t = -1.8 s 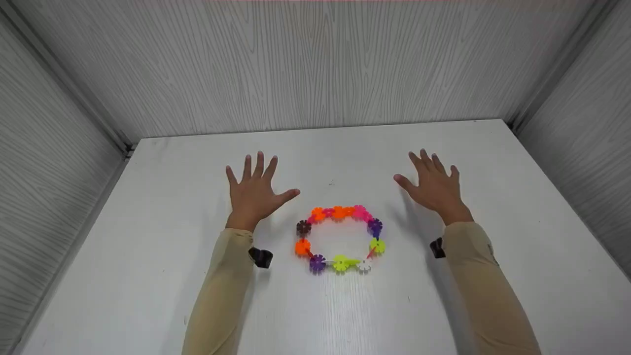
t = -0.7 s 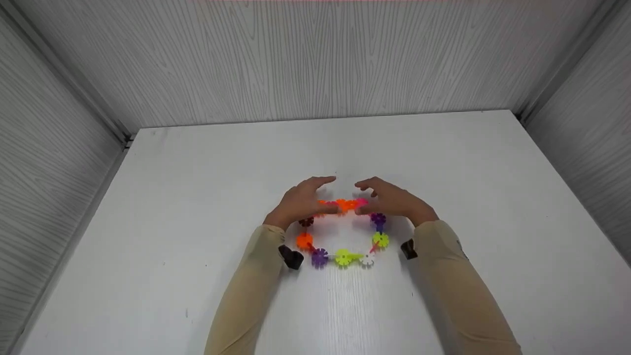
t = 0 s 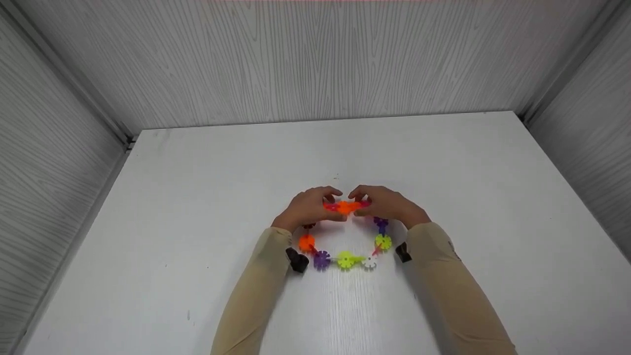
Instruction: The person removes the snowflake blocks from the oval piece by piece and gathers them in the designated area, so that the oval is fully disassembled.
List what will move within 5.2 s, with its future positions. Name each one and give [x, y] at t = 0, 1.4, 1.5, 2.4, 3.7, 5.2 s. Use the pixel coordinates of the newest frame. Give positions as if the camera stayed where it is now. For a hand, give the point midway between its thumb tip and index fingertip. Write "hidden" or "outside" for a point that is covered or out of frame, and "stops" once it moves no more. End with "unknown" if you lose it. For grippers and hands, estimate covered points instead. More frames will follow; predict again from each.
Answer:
orange snowflake block: [344, 208] [343, 205] [343, 205] [341, 201] [326, 199] [338, 199]
pink snowflake block: [333, 207] [332, 204] [332, 204] [331, 201] [315, 199] [326, 198]
left hand: [341, 202] [339, 201] [340, 200] [339, 199] [326, 195] [330, 194]
right hand: [347, 202] [348, 199] [348, 198] [349, 198] [368, 196] [368, 191]

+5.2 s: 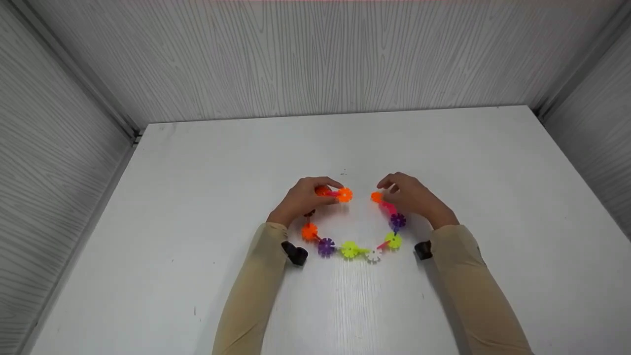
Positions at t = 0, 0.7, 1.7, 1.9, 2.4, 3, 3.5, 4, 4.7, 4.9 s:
right hand: [376, 188] [362, 185] [343, 192] [342, 194] [347, 194] [347, 194] [345, 194] [346, 194] [351, 194] [351, 192]

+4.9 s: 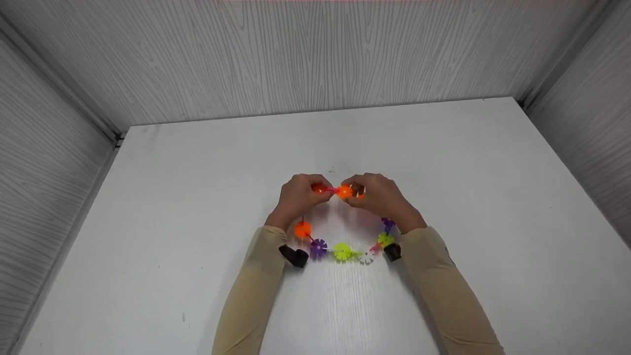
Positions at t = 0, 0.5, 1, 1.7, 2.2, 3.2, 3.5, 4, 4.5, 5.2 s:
multicolored snowflake block chain: [341, 252] [344, 253] [331, 252] [314, 251] [312, 249] [314, 249] [313, 249] [316, 251] [319, 253] [322, 256]
orange snowflake block: [344, 191] [347, 194] [352, 194] [389, 183] [393, 183] [399, 189] stops
pink snowflake block: [332, 190] [335, 193] [324, 190] [309, 187] [310, 185] [315, 186] [319, 186] [322, 190] [325, 192] [326, 194]
orange snowflake block: [318, 188] [321, 190] [311, 187] [295, 184] [297, 186] [302, 186] [306, 184] [309, 188] [312, 190] [313, 192]
right hand: [339, 190] [342, 191] [351, 190] [383, 179] [388, 181] [395, 185] [395, 185] [395, 184] [393, 180] [369, 182]

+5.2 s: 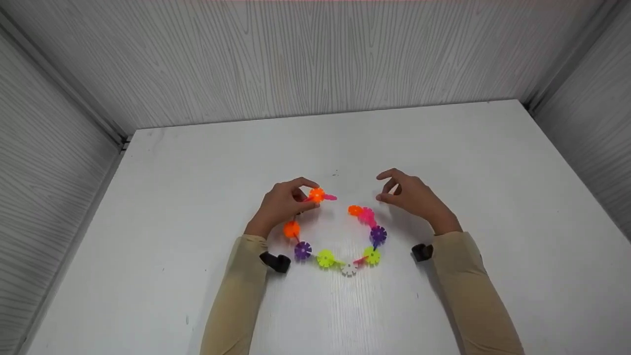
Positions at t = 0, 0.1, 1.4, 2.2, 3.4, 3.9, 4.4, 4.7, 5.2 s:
multicolored snowflake block chain: [325, 259] [326, 259] [336, 267] [335, 263] [321, 254] stops
pink snowflake block: [329, 197] [330, 197] [345, 203] [351, 193] [405, 173] [420, 170] [426, 169] [428, 178] [427, 185]
orange snowflake block: [317, 195] [317, 195] [331, 201] [321, 193] [309, 187] [313, 189] stops
left hand: [316, 193] [316, 193] [331, 198] [317, 189] [304, 184] [306, 187] stops
right hand: [373, 185] [370, 186] [339, 199] [351, 189] [401, 166] [416, 162] [423, 162] [425, 171] [424, 178]

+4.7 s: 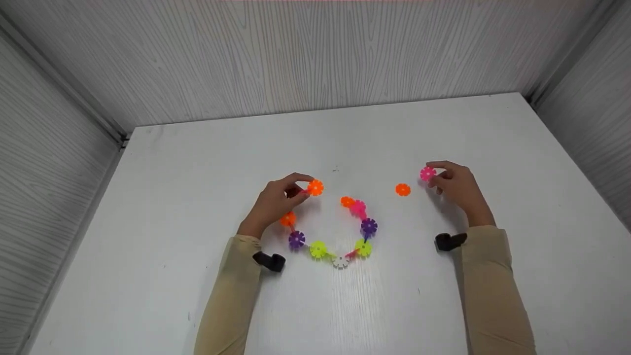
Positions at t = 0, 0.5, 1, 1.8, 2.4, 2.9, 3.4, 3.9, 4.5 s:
orange snowflake block: [315, 187] [316, 188] [317, 188] [319, 191] [318, 189] [322, 191] [325, 193] [331, 197] [333, 199]
left hand: [308, 184] [309, 185] [308, 186] [309, 188] [306, 190] [309, 191] [313, 193] [319, 195] [321, 198]
right hand: [425, 167] [424, 174] [424, 175] [421, 170] [405, 160] [383, 160] [353, 179] [336, 190] [326, 194]

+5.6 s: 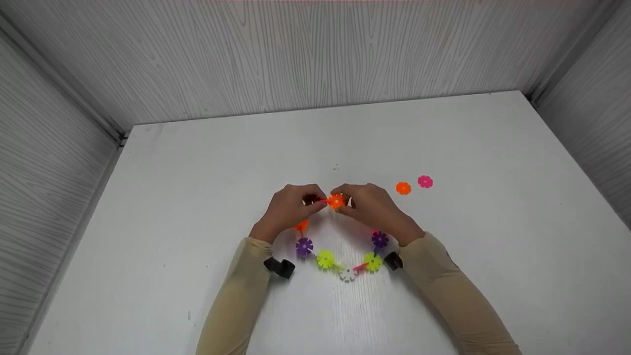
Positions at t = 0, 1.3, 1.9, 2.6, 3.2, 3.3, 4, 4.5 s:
multicolored snowflake block chain: [325, 259] [321, 259] [300, 252] [301, 253] [303, 252] [303, 252] [308, 253] [308, 253]
orange snowflake block: [336, 201] [340, 203] [379, 179] [392, 171] [405, 166] [409, 165] [430, 166] [444, 175]
left hand: [323, 199] [323, 199] [302, 191] stops
right hand: [330, 199] [336, 199] [373, 176] [385, 168] [399, 164] [403, 163] [423, 163] [438, 170]

